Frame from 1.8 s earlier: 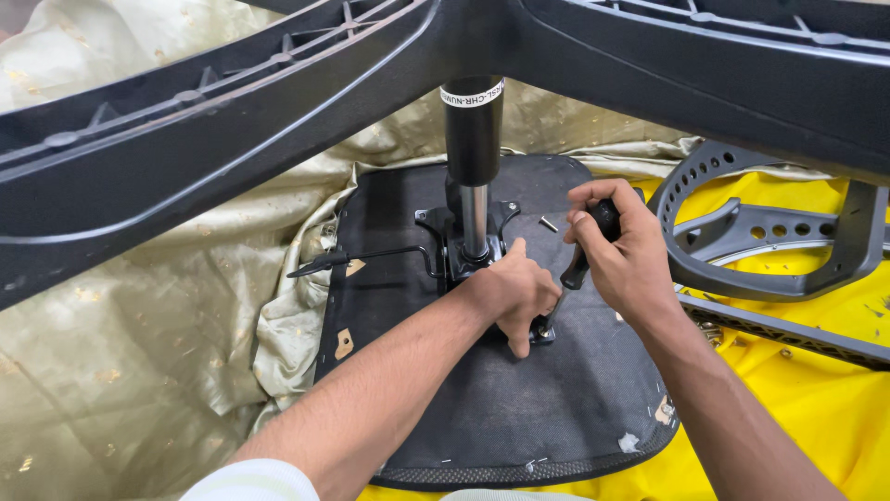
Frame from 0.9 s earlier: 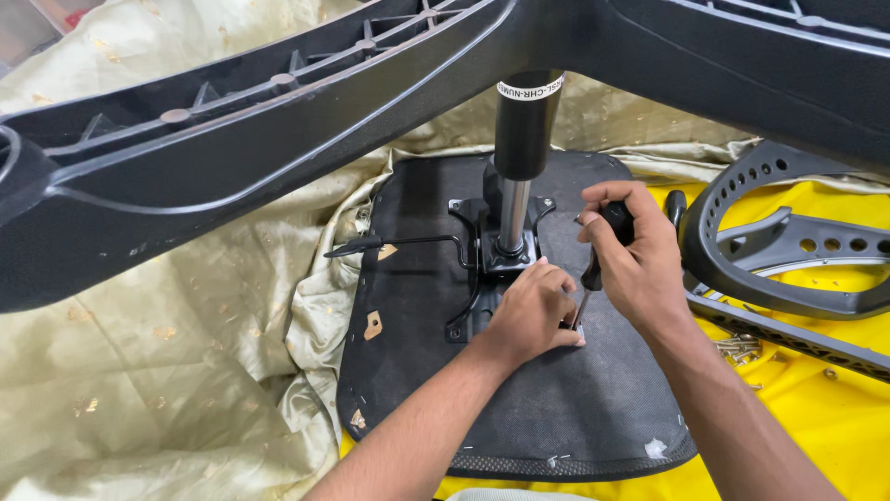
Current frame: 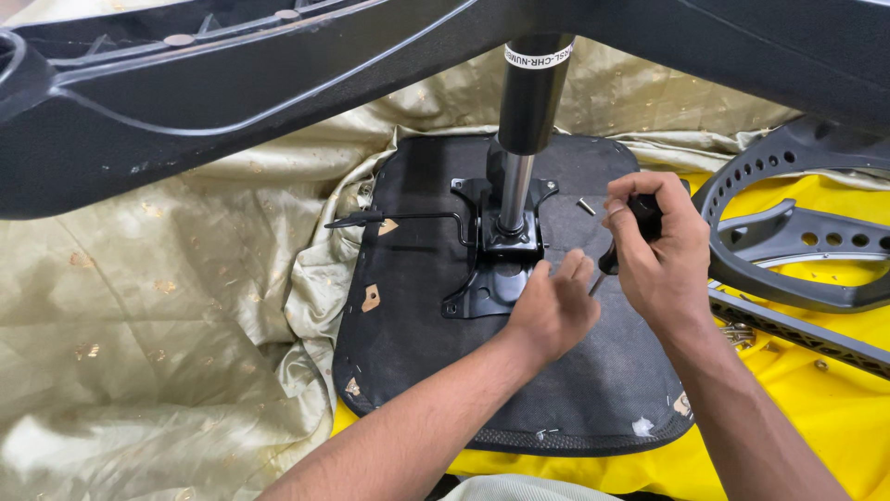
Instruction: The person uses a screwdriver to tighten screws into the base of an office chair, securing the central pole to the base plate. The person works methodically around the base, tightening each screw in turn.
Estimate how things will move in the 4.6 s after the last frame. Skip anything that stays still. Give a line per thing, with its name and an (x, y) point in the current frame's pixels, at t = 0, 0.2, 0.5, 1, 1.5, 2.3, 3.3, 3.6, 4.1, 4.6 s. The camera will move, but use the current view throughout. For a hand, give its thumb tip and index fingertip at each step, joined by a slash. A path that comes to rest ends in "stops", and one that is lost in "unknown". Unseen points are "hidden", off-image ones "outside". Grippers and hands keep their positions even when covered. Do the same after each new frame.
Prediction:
black-handled screwdriver: (612, 257) (611, 260) (613, 274) (617, 275) (624, 257) (632, 257) (639, 257) (614, 241) stops
left hand: (578, 310)/(573, 296) (589, 298)/(582, 285) (570, 310)/(561, 309) (580, 309)/(560, 312) (564, 313)/(553, 312) (578, 316)/(567, 307) stops
right hand: (615, 202)/(618, 191) (611, 206)/(616, 195) (607, 212)/(608, 204) (613, 209)/(614, 201) (639, 196)/(640, 188) (657, 196)/(658, 200) (674, 194)/(691, 183) (612, 194)/(628, 171) (619, 197)/(640, 162) (622, 206)/(623, 165)

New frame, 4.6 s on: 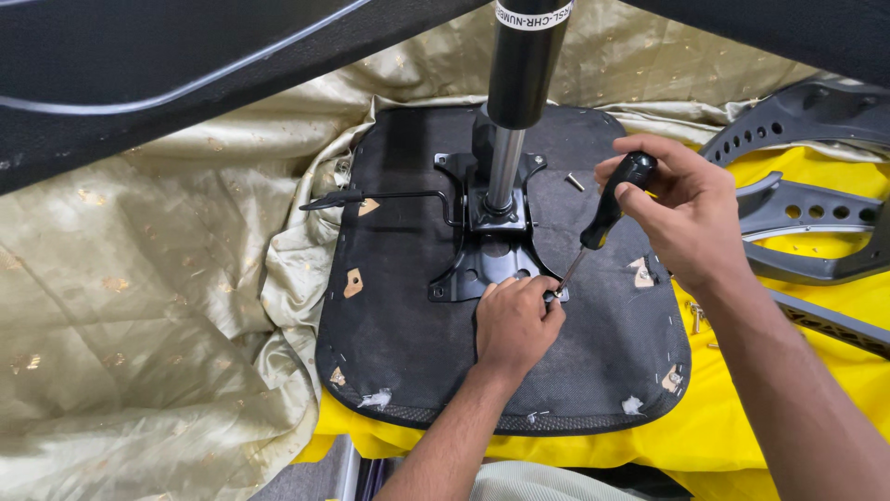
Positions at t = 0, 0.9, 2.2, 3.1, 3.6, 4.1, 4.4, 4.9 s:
black-handled screwdriver: (601, 225) (596, 234) (639, 246) (635, 242) (610, 235) (623, 234) (628, 238) (633, 243)
silver screw: (558, 292) (557, 293) (562, 291) (562, 290) (568, 290) stops
left hand: (556, 300)/(555, 288) (560, 295)/(556, 283) (537, 254)/(521, 233) (544, 234)/(521, 235) (569, 270)/(594, 250) (582, 272)/(599, 260) (585, 275)/(602, 265) (591, 276)/(602, 267)
right hand: (615, 187)/(617, 144) (608, 214)/(605, 155) (653, 221)/(693, 190) (646, 213)/(685, 174) (609, 191)/(645, 154) (635, 183)/(650, 172) (679, 133)/(663, 192) (690, 166)/(689, 205)

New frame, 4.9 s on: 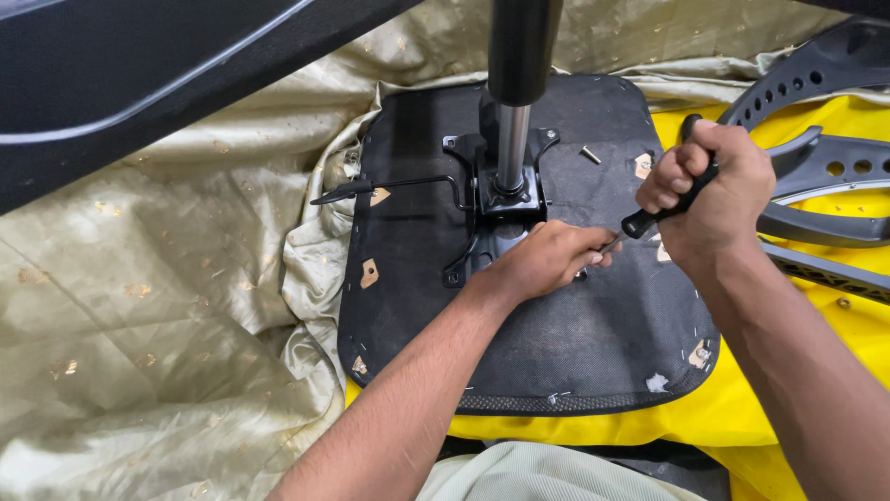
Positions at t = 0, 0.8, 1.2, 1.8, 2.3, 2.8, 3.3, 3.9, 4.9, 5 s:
black-handled screwdriver: (647, 217) (624, 202) (622, 198) (632, 205) (644, 209) (640, 214) (648, 208) (656, 206) (634, 208) (640, 205)
left hand: (605, 255)/(617, 245) (567, 279)/(575, 250) (577, 276)/(576, 252) (575, 272)/(582, 248) (574, 259)/(582, 258) (578, 272)/(576, 259) (578, 265)/(583, 233) (573, 264)/(574, 255) (579, 274)/(579, 255) (578, 274)/(578, 255)
right hand: (707, 129)/(708, 173) (622, 141)/(666, 128) (630, 133)/(670, 99) (645, 137)/(689, 96) (663, 140)/(711, 102) (661, 156)/(704, 130) (680, 146)/(721, 128) (701, 134)/(737, 129) (659, 135)/(693, 127) (668, 138)/(701, 123)

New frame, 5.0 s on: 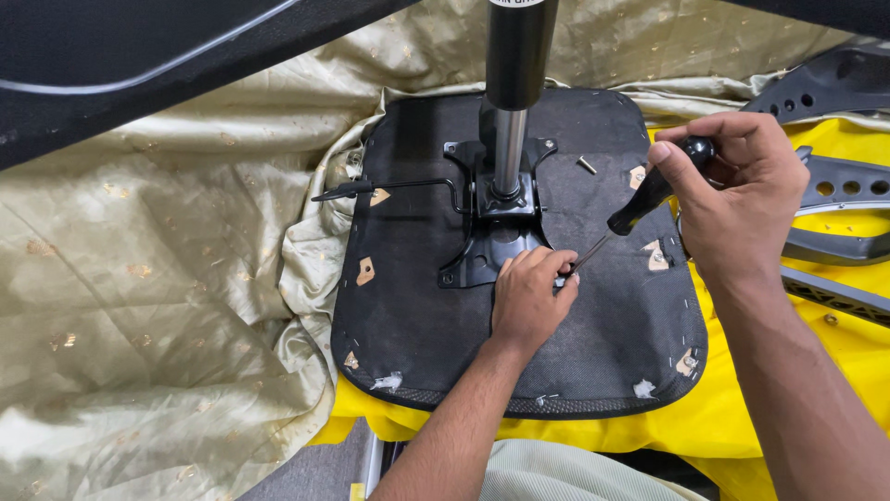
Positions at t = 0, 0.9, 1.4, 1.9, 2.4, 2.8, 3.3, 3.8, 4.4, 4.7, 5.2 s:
black-handled screwdriver: (633, 210) (636, 212) (636, 222) (637, 220) (609, 227) (610, 229) (627, 212) (637, 209) (628, 227) (625, 224) (614, 227)
left hand: (573, 278)/(573, 260) (573, 278)/(575, 266) (571, 281)/(577, 264) (579, 276)/(572, 267) (570, 275)/(563, 275) (571, 276)/(558, 274) (560, 272)/(557, 264) (566, 286)/(570, 260) (557, 284)/(549, 278) (566, 282)/(570, 268) (570, 273)/(574, 274)
right hand: (661, 147)/(691, 134) (668, 143)/(704, 132) (655, 157)/(702, 158) (657, 156)/(706, 158) (596, 206)/(624, 160) (597, 212)/(622, 163) (627, 187)/(663, 136) (646, 172)/(681, 127) (640, 177)/(675, 131) (641, 175)/(677, 133) (626, 173)/(657, 135)

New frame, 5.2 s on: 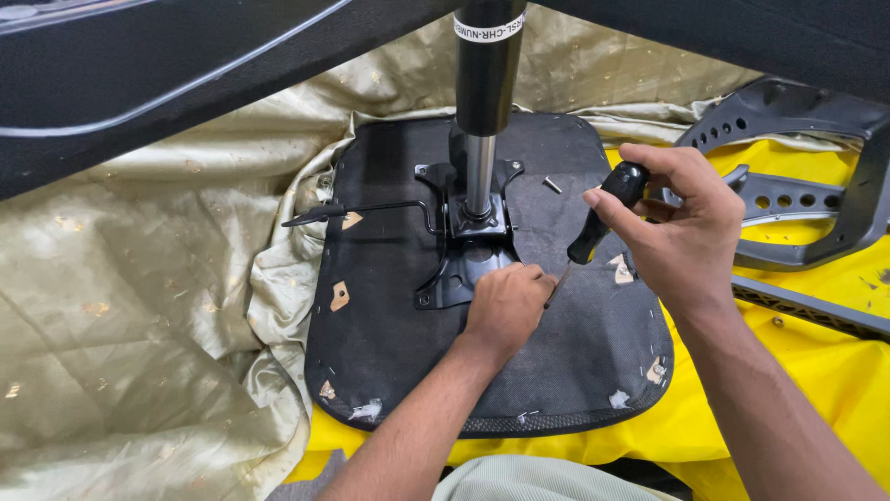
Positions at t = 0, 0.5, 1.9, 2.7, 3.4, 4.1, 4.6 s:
black-handled screwdriver: (585, 244) (590, 232) (572, 243) (579, 238) (573, 239) (562, 246) (557, 251)
right hand: (594, 193)/(621, 157) (599, 183)/(626, 149) (582, 211)/(609, 172) (590, 209)/(622, 153) (584, 210)/(607, 163) (553, 225)/(564, 177) (545, 225)/(560, 184)

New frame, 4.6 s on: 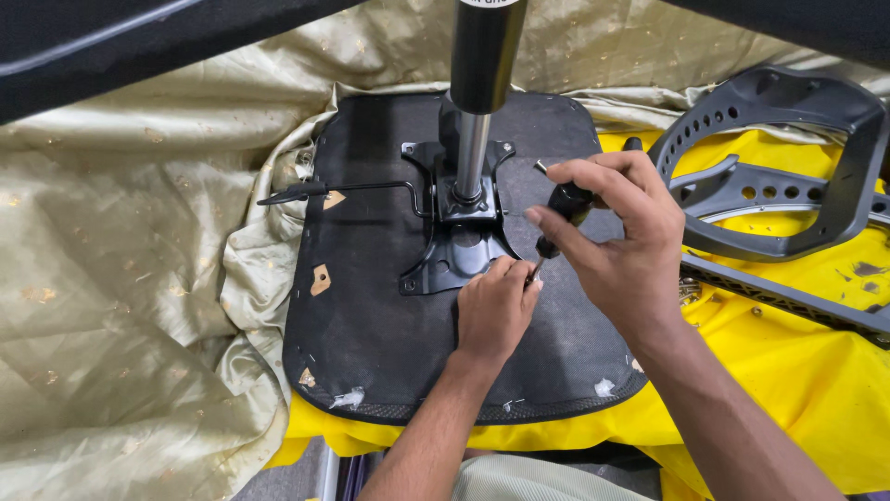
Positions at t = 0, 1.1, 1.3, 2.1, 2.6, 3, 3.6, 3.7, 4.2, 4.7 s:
black-handled screwdriver: (552, 241) (571, 237) (574, 239) (570, 234) (556, 236) stops
left hand: (540, 283)/(531, 270) (534, 288)/(531, 278) (534, 283)/(525, 273) (540, 286)/(514, 281) (538, 274)/(510, 278) (537, 277)/(519, 276) (536, 290)/(525, 283) stops
right hand: (540, 213)/(558, 169) (571, 205)/(589, 155) (584, 211)/(599, 162) (579, 209)/(596, 136) (561, 219)/(572, 150) (562, 217)/(572, 147) (555, 219)/(570, 147) (572, 218)/(571, 148) (572, 206)/(574, 137) (553, 213)/(568, 143)

